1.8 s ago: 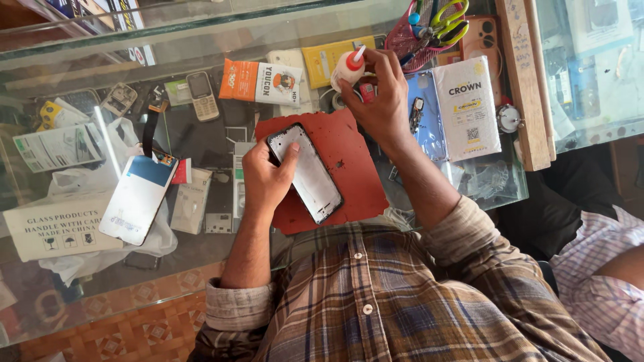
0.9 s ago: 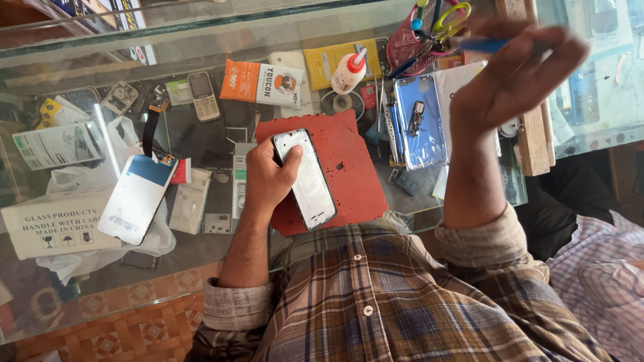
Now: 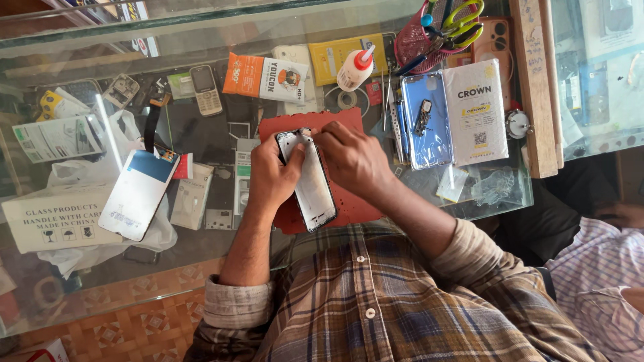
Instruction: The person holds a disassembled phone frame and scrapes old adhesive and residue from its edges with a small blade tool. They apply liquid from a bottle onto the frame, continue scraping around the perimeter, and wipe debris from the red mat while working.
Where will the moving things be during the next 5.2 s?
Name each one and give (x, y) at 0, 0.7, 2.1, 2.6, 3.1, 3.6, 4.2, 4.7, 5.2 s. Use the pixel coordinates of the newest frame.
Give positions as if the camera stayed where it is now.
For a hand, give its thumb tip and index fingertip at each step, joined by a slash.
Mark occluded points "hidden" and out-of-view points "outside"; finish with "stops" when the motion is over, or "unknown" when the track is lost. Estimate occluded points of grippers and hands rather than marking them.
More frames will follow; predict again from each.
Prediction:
disassembled phone frame: (306, 179) (306, 179) (298, 170) stops
blue-handled blade tool: (320, 138) hidden (360, 181) (357, 170) (350, 166) (349, 168) (342, 177) (361, 184) (354, 172)
left hand: (303, 144)/(300, 138) (299, 144)/(297, 140) (294, 156)/(281, 128) (294, 156)/(281, 117) (295, 157)/(284, 120) (297, 159)/(286, 121) (294, 159)/(284, 121) (293, 159)/(283, 121) (291, 161)/(278, 122)
right hand: (325, 144)/(318, 137) (329, 149)/(319, 134) (362, 183)/(347, 167) (341, 168)/(337, 158) (333, 168)/(329, 154) (337, 173)/(332, 161) (336, 184)/(326, 171) (351, 187)/(345, 180) (337, 174)/(336, 168)

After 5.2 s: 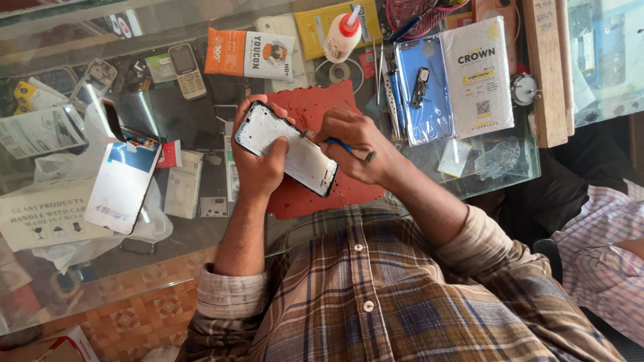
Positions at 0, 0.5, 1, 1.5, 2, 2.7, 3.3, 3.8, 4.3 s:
blue-handled blade tool: (341, 147) (374, 159) (361, 167) (369, 196) (387, 137) stops
curved metal tweezers: (378, 73) (378, 73) (378, 73) (378, 73) (378, 73) (362, 134) (343, 169) (331, 162) (332, 162)
left hand: (282, 140)/(265, 98) (280, 124)/(271, 88) (282, 123)/(274, 89) stops
right hand: (331, 151)/(330, 145) (362, 156)/(356, 148) (348, 167)/(345, 158) (357, 189)/(352, 179) (373, 84)/(382, 75) (376, 140)/(375, 126) (355, 179)/(346, 164) (344, 180)/(335, 161) (343, 179)/(332, 160)

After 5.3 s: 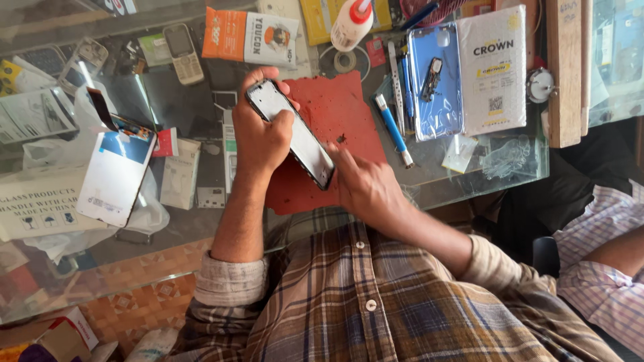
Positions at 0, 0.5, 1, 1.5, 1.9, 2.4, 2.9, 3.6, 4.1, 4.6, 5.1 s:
disassembled phone frame: (291, 134) (289, 134) (292, 136) (285, 128) (284, 129) (274, 130) (278, 128) (276, 144) (283, 167) (283, 169) (277, 157)
blue-handled blade tool: (393, 130) (393, 130) (393, 130) (388, 125) (384, 121) (323, 132) (326, 135) (346, 197) (339, 164) (342, 186) (349, 183)
curved metal tweezers: (335, 151) (314, 128) (337, 141) (364, 103) (338, 97) stops
left hand: (280, 111)/(277, 74) (282, 112)/(279, 74) (283, 118)/(279, 76) (280, 115)/(258, 69) (280, 112)/(269, 69) (265, 105)/(257, 64) (269, 106)/(263, 66) (271, 132)/(252, 91) (276, 161)/(247, 139) (279, 164)/(250, 145) (270, 151)/(240, 118)
right hand: (341, 170)/(330, 143) (333, 152)/(318, 127) (347, 156)/(340, 141) (367, 114)/(371, 101) (380, 132)/(389, 116) (334, 139)/(317, 121) (328, 149)/(307, 124) (348, 191)/(331, 169) (347, 177)/(335, 151) (349, 197)/(333, 167) (348, 193)/(330, 168)

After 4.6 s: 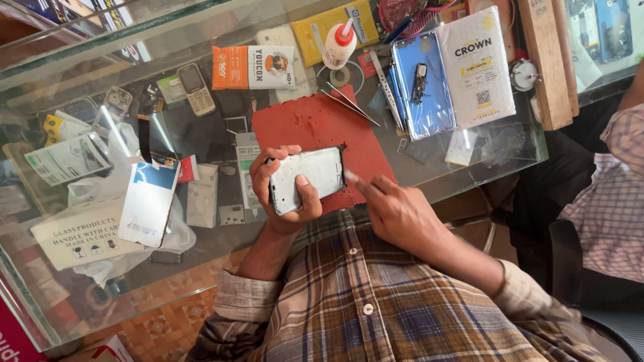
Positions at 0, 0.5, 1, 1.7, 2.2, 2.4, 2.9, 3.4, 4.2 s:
disassembled phone frame: (307, 179) (299, 169) (297, 164) (299, 158) (312, 184) (306, 172) (316, 168) (316, 169) (330, 181)
blue-handled blade tool: (364, 190) (371, 186) (358, 168) (358, 167) (363, 191) (373, 205) (334, 140) (340, 146) (384, 105)
left hand: (302, 175)/(274, 160) (292, 164)/(262, 135) (290, 157)/(263, 127) (291, 151)/(268, 115) (307, 177)/(288, 157) (300, 164)/(273, 128) (309, 141)/(299, 114) (310, 142)/(298, 114) (329, 171)/(315, 124)
right hand: (372, 200)/(354, 173) (372, 196)/(351, 174) (366, 185)/(349, 161) (367, 181)/(352, 161) (365, 201)/(351, 178) (370, 210)/(355, 194) (332, 146)/(323, 126) (342, 150)/(331, 130) (341, 147)/(336, 123)

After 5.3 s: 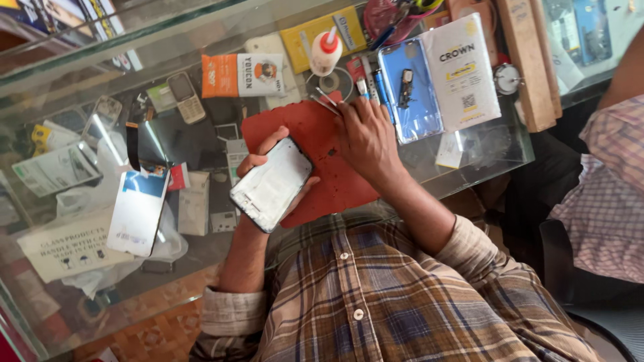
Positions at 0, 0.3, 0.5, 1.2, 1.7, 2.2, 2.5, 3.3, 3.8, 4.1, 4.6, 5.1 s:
disassembled phone frame: (272, 185) (281, 193) (283, 194) (300, 203) (280, 191) (279, 190) (280, 192) (316, 214) (317, 215) (317, 214) (292, 201) (282, 193)
curved metal tweezers: (329, 104) (336, 147) (337, 178) (338, 182) (326, 173) (319, 168) (319, 168) (325, 181) (326, 186) (325, 186) (328, 176) (324, 171)
left hand: (317, 183)/(281, 151) (319, 192)/(281, 167) (320, 188)/(280, 172) (319, 187)/(295, 186) (316, 188)/(276, 170) (315, 189)/(277, 168) (314, 188)/(277, 173) (306, 190)/(302, 194) (305, 189)/(302, 198) (306, 186)/(300, 200) (310, 187)/(288, 182) (318, 184)/(277, 175)
right hand: (337, 119)/(341, 105) (340, 157)/(353, 150) (338, 178)/(346, 169) (337, 185)/(339, 179) (334, 183)/(326, 173) (332, 183)/(322, 169) (331, 183)/(323, 170) (329, 193)/(331, 189) (329, 193)/(333, 191) (330, 194)/(332, 188) (326, 180)/(321, 171) (328, 178)/(323, 171)

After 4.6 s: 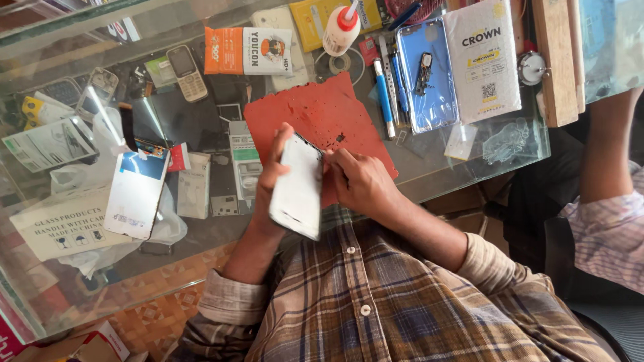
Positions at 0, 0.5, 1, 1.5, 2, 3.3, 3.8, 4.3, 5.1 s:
disassembled phone frame: (297, 186) (286, 178) (313, 195) (310, 181) (298, 175) (300, 175) (270, 147) stops
white bottle with red nozzle cap: (341, 30) (341, 30) (341, 30) (341, 30) (341, 30) (343, 140) (373, 189) (352, 206) (364, 196)
curved metal tweezers: (336, 163) (332, 157) (340, 164) (368, 123) hidden (356, 115) stops
left hand: (316, 172)/(294, 167) (324, 170)/(282, 159) (308, 178)/(302, 156) (328, 159)/(299, 169) (293, 213)/(296, 150) (290, 150)/(280, 127) (255, 134)/(235, 110) (254, 138)/(233, 115) (254, 138)/(232, 115)
right hand: (333, 166)/(328, 157) (335, 164)/(330, 157) (339, 168)/(340, 165) (369, 128)/(369, 117) (343, 71)/(372, 19) (343, 153)/(347, 122) (371, 200)/(373, 172) (355, 219)/(348, 187) (364, 207)/(365, 177)

